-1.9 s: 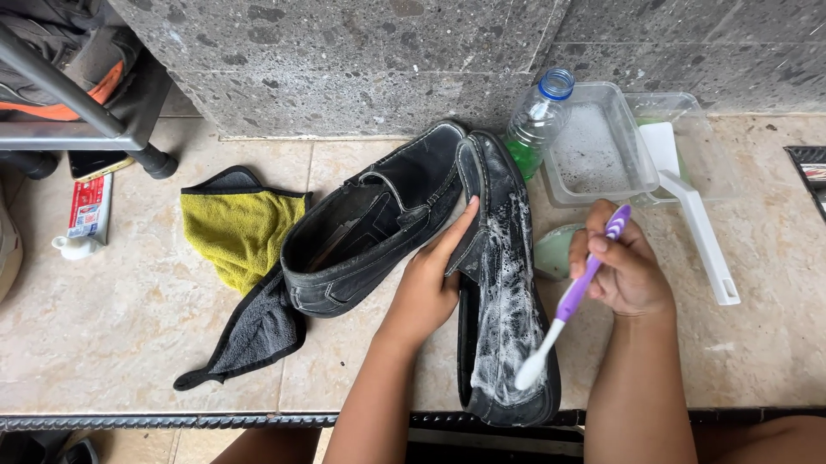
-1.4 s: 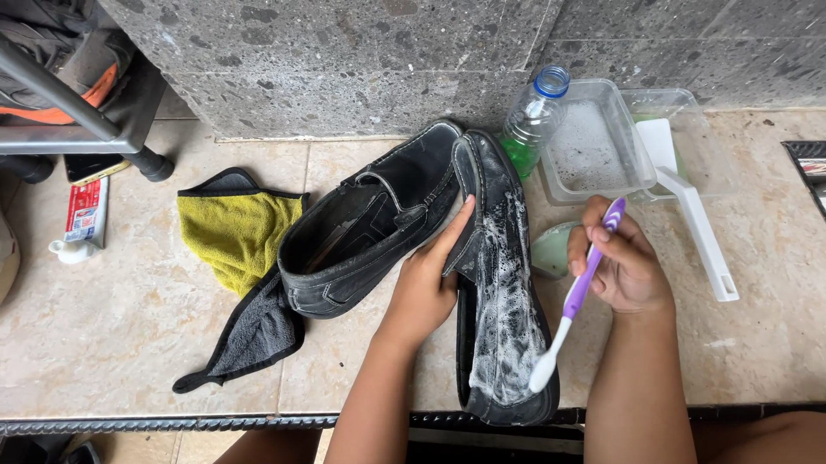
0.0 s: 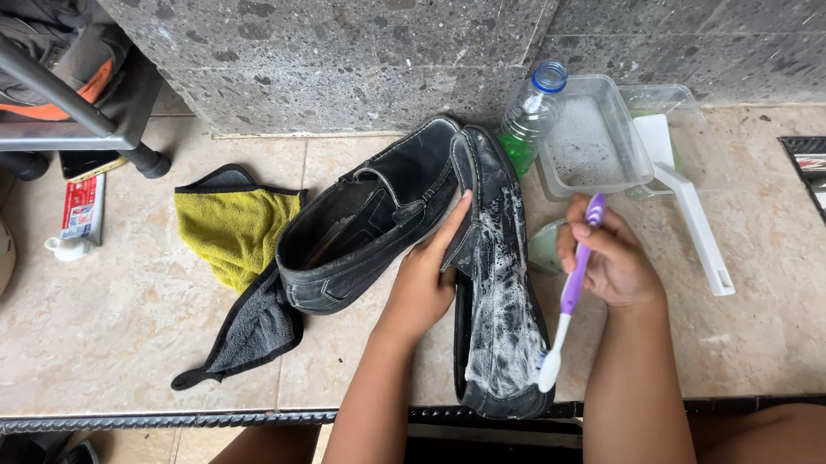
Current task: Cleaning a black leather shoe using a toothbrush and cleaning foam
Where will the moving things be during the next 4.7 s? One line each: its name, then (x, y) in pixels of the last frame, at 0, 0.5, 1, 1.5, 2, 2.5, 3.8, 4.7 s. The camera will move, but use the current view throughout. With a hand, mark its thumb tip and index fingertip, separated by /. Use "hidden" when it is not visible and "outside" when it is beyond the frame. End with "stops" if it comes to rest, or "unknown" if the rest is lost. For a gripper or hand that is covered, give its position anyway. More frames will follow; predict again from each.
purple and white toothbrush: (570, 294) (566, 288) (570, 278) (576, 281) (553, 285) (557, 268) (568, 252) (569, 251)
left hand: (447, 273)/(470, 187) (448, 272)/(472, 186) (451, 270)/(474, 184) (452, 270)/(468, 186) (444, 278)/(456, 191) stops
right hand: (578, 226)/(574, 225) (577, 222)/(570, 222) (585, 212)/(581, 214) (589, 214)/(585, 215) (564, 220)/(559, 219) (578, 207)/(568, 207) (595, 197)/(592, 197) (598, 200)/(592, 199)

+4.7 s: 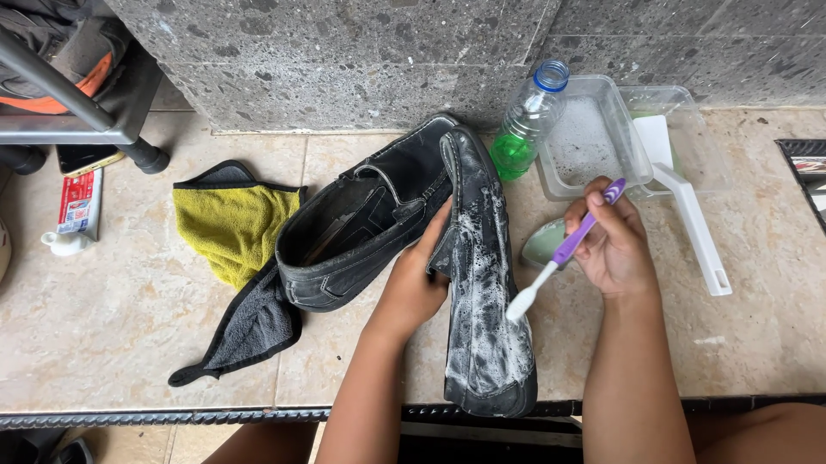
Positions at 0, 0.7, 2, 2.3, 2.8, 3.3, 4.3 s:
purple and white toothbrush: (567, 250) (555, 259) (563, 241) (561, 244) (565, 236) (567, 230) (582, 218)
right hand: (596, 199)/(590, 198) (581, 204)/(577, 203) (594, 195)/(591, 194) (591, 193)/(587, 195) (601, 188)/(598, 191) (608, 185)/(604, 188) (631, 180)/(627, 183)

